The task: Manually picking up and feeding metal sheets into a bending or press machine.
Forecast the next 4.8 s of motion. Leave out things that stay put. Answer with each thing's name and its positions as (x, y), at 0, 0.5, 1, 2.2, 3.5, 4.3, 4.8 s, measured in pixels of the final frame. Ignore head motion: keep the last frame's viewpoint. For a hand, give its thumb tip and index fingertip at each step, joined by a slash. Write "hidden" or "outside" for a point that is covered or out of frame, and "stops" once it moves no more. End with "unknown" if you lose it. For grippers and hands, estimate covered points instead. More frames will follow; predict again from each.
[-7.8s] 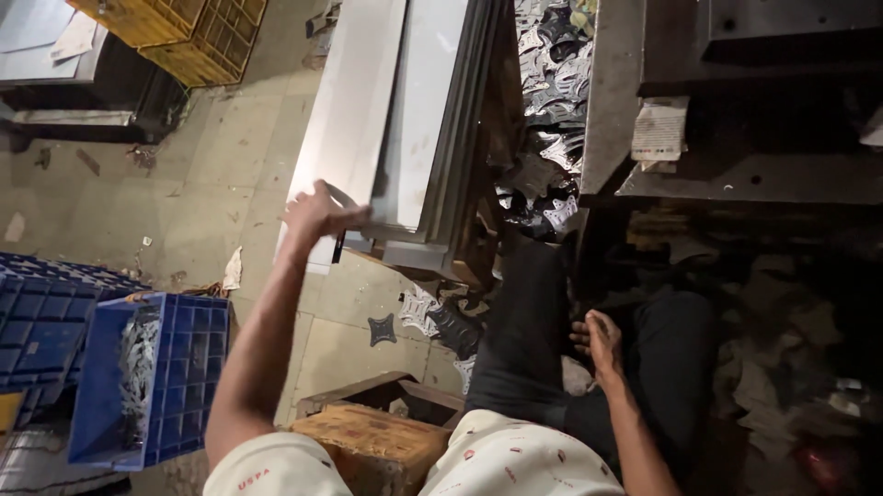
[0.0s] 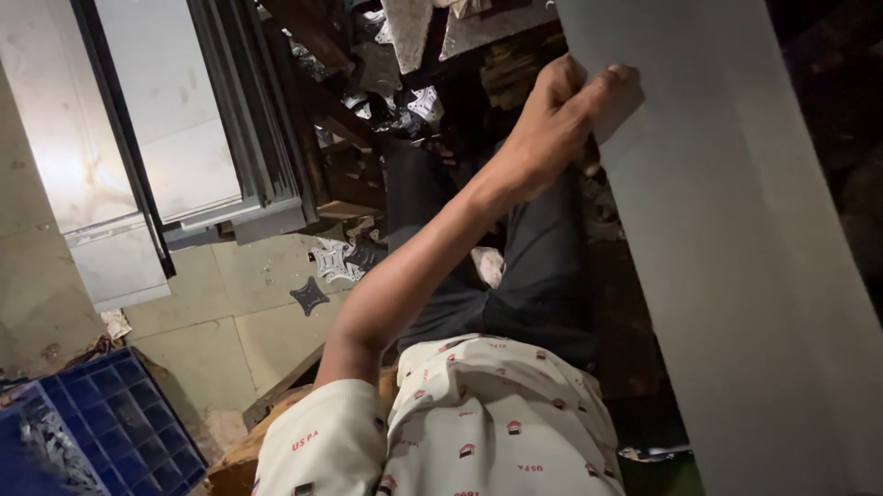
long grey metal sheet: (731, 220) (727, 231) (712, 196) (676, 146) (663, 119) (660, 27) outside
left hand: (612, 67)/(618, 82) (613, 85)/(620, 91) (593, 70)/(590, 66) (604, 87)/(613, 91) (565, 58)/(574, 49) (606, 65)/(603, 47) (614, 51)/(614, 46)

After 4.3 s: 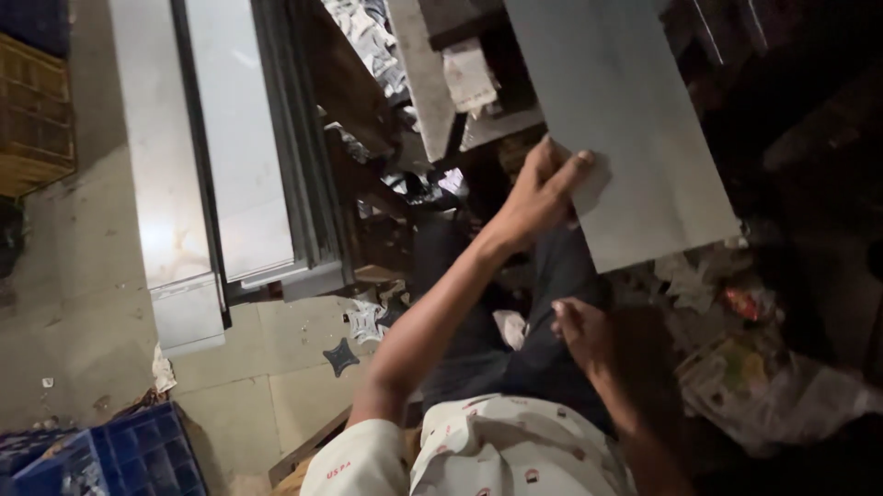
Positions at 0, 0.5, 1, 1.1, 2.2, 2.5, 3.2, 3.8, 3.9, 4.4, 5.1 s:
long grey metal sheet: (624, 124) (612, 87) (600, 82) (596, 99) (553, 4) outside outside (541, 9) (541, 12) outside outside
left hand: (583, 153)/(582, 139) (589, 142)/(592, 138) (606, 189)/(608, 172) (600, 190)/(601, 175) (555, 91)/(563, 101) (544, 78)/(561, 96) (538, 84)/(552, 88) (542, 69)/(561, 83) (543, 70)/(565, 84) (543, 104)/(547, 86) (513, 17)/(526, 30)
right hand: (559, 306)/(553, 309) (562, 292)/(560, 296) (562, 287)/(559, 291) (564, 289)/(561, 290) (560, 302)/(559, 301) (567, 277)/(564, 281) (566, 286)/(568, 274) (584, 268)/(583, 256) (588, 257)/(587, 252) (571, 272)/(563, 276) (574, 285)/(575, 292)

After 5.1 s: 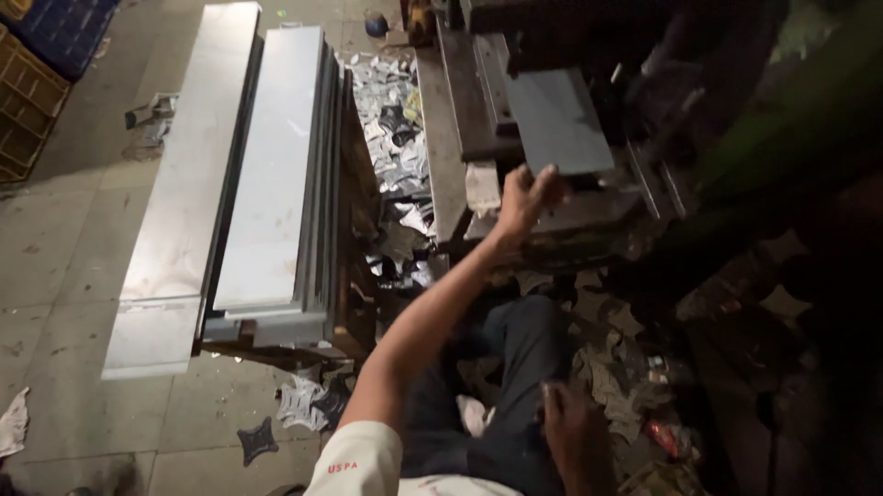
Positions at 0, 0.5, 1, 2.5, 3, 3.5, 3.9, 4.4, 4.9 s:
long grey metal sheet: (559, 121) (556, 116) (581, 128) hidden hidden hidden hidden hidden hidden
left hand: (553, 166)/(557, 177) (548, 159)/(553, 170) (564, 150)/(569, 165) (494, 379)/(502, 364) (495, 381)/(502, 370) (502, 386)/(500, 372) (500, 355)/(501, 367) (535, 361)/(540, 343) (513, 348)/(514, 337)
right hand: (549, 384)/(546, 393) (540, 377)/(541, 388) (548, 366)/(540, 369) (564, 384)/(556, 385) (562, 386)/(553, 386) (552, 397)/(547, 396) (555, 394)/(550, 391) (556, 362)/(552, 365) (552, 347)/(545, 349)

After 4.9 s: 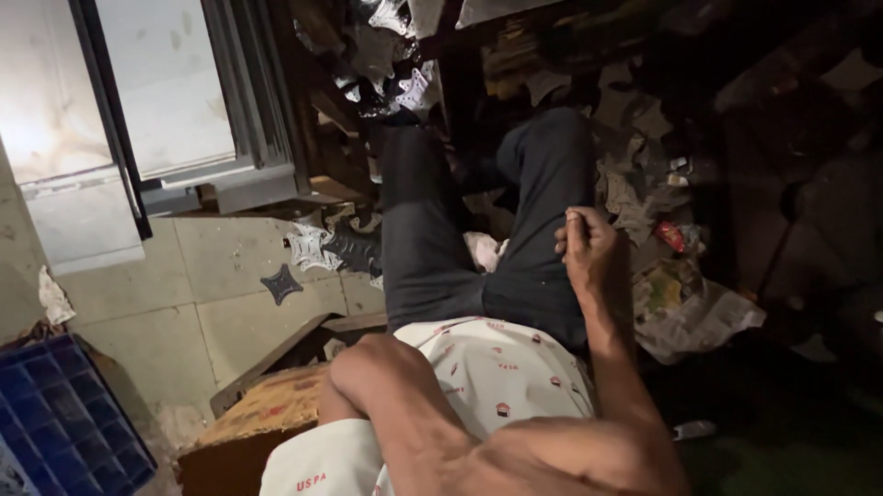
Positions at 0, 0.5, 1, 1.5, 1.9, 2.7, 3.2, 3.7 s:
left hand: (537, 294)/(538, 282) (526, 289)/(526, 286) (491, 172)/(504, 167) (507, 223)/(504, 217) (508, 225)/(505, 226) (511, 235)/(508, 221) (514, 239)/(517, 229) (520, 232)/(527, 229)
right hand: (571, 213)/(561, 213) (569, 230)/(560, 228) (579, 234)/(568, 236) (577, 242)/(568, 240) (577, 249)/(570, 247) (565, 265)/(559, 262) (571, 262)/(565, 257) (589, 261)/(583, 258)

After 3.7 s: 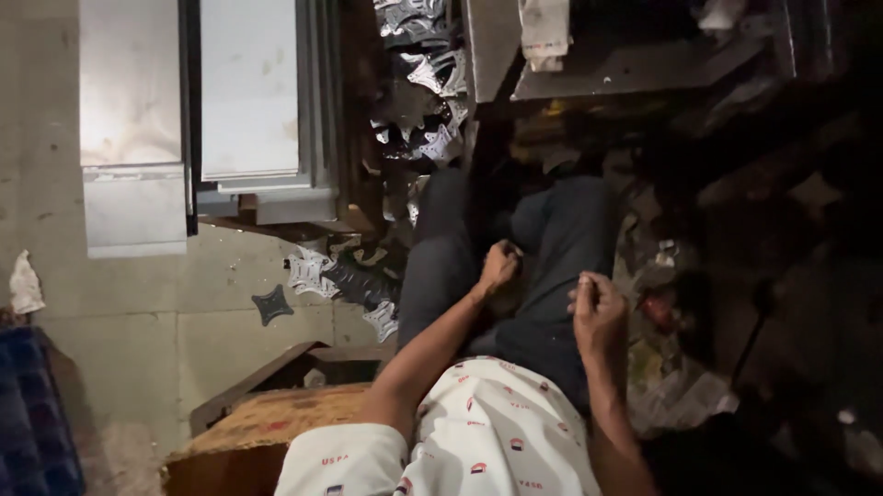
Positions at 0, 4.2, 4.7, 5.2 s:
left hand: (513, 254)/(518, 252) (435, 227)/(433, 226) (426, 223)/(428, 219) (431, 215)/(431, 211)

